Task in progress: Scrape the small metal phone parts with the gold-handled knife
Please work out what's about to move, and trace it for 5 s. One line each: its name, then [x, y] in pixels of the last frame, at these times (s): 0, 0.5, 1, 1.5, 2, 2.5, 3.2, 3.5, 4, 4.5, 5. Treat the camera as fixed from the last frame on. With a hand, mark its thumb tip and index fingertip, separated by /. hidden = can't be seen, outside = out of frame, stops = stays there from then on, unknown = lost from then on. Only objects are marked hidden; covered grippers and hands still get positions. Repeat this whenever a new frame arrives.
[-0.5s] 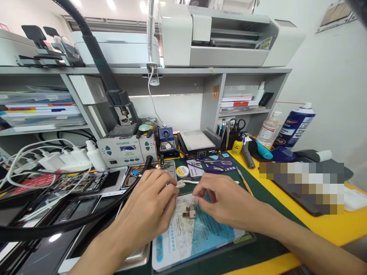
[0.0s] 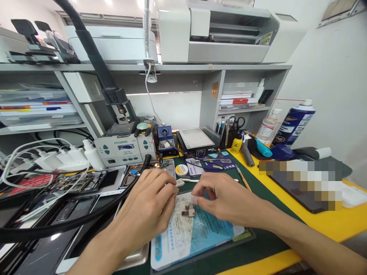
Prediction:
right hand: [197, 198]/[196, 203] [198, 197]/[197, 206] [201, 215]/[190, 214] [201, 222]/[188, 211] [197, 219]/[193, 214] [189, 204]/[186, 200] [201, 197]/[201, 201] [197, 205]/[197, 212] [196, 206]/[196, 208] [198, 201]/[199, 208] [201, 204]/[201, 205]

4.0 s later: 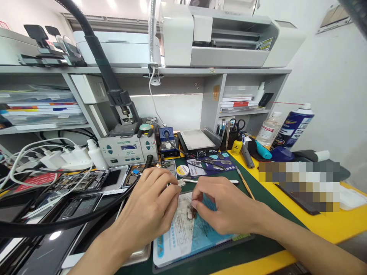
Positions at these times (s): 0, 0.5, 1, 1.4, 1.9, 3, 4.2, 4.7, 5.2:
gold-handled knife: [246, 185] [246, 185] [246, 185] [246, 185] [246, 185] [246, 185] [246, 185] [240, 175] [234, 166]
left hand: [176, 193]/[181, 194] [176, 193]/[181, 195] [175, 192]/[180, 194] [177, 193]/[182, 194] [174, 194]/[182, 190] [172, 197]/[174, 200] [161, 181]/[168, 176] unknown
right hand: [197, 205]/[197, 207] [199, 201]/[200, 207] [202, 204]/[202, 205] [197, 202]/[199, 206] [199, 199]/[200, 203] [205, 192]/[205, 196] [233, 156]/[233, 154] unknown

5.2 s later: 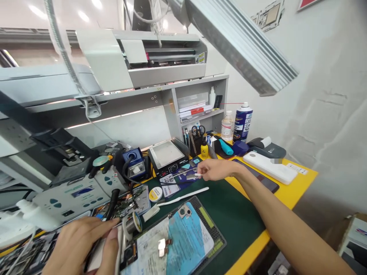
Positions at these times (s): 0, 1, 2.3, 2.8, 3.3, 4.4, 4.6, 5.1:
gold-handled knife: [200, 175] [200, 172] [198, 176] [200, 175] [201, 174] [182, 164] [180, 162] [179, 164]
thin white brush: [183, 196] [180, 184] [183, 185] [189, 183] stops
right hand: [200, 183]/[198, 180] [199, 187]/[197, 183] [199, 188]/[198, 183] [197, 184]/[198, 181] [190, 162]/[193, 173] unknown

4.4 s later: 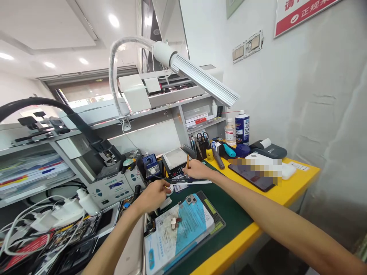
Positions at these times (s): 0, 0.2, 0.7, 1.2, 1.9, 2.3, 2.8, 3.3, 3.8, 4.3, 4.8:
gold-handled knife: [189, 163] [187, 162] [186, 164] [190, 161] [196, 157] [190, 171] [194, 168] [193, 170] [192, 173] [189, 184] [188, 187]
left hand: [174, 189]/[172, 186] [177, 188]/[175, 184] [180, 187]/[178, 185] [178, 188]/[175, 186] [156, 201]/[156, 204] [165, 209]/[167, 212] [163, 211]/[164, 214] [164, 213]/[167, 212] [162, 214]/[168, 210] [160, 218]/[166, 216] [159, 218]/[165, 217]

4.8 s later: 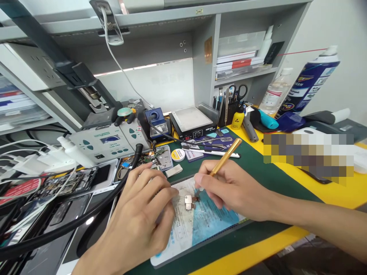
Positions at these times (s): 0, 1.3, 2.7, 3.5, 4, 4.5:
gold-handled knife: [221, 163] [218, 168] [217, 172] stops
right hand: [194, 176]/[206, 189] [194, 179]/[205, 193] [190, 185]/[198, 196] stops

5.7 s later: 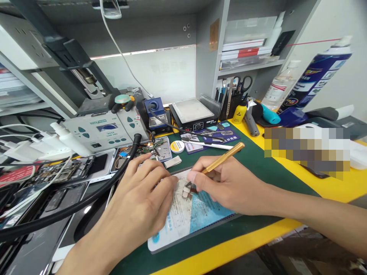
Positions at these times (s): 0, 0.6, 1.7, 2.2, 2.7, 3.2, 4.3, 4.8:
gold-handled knife: [218, 162] [223, 157] [225, 159] stops

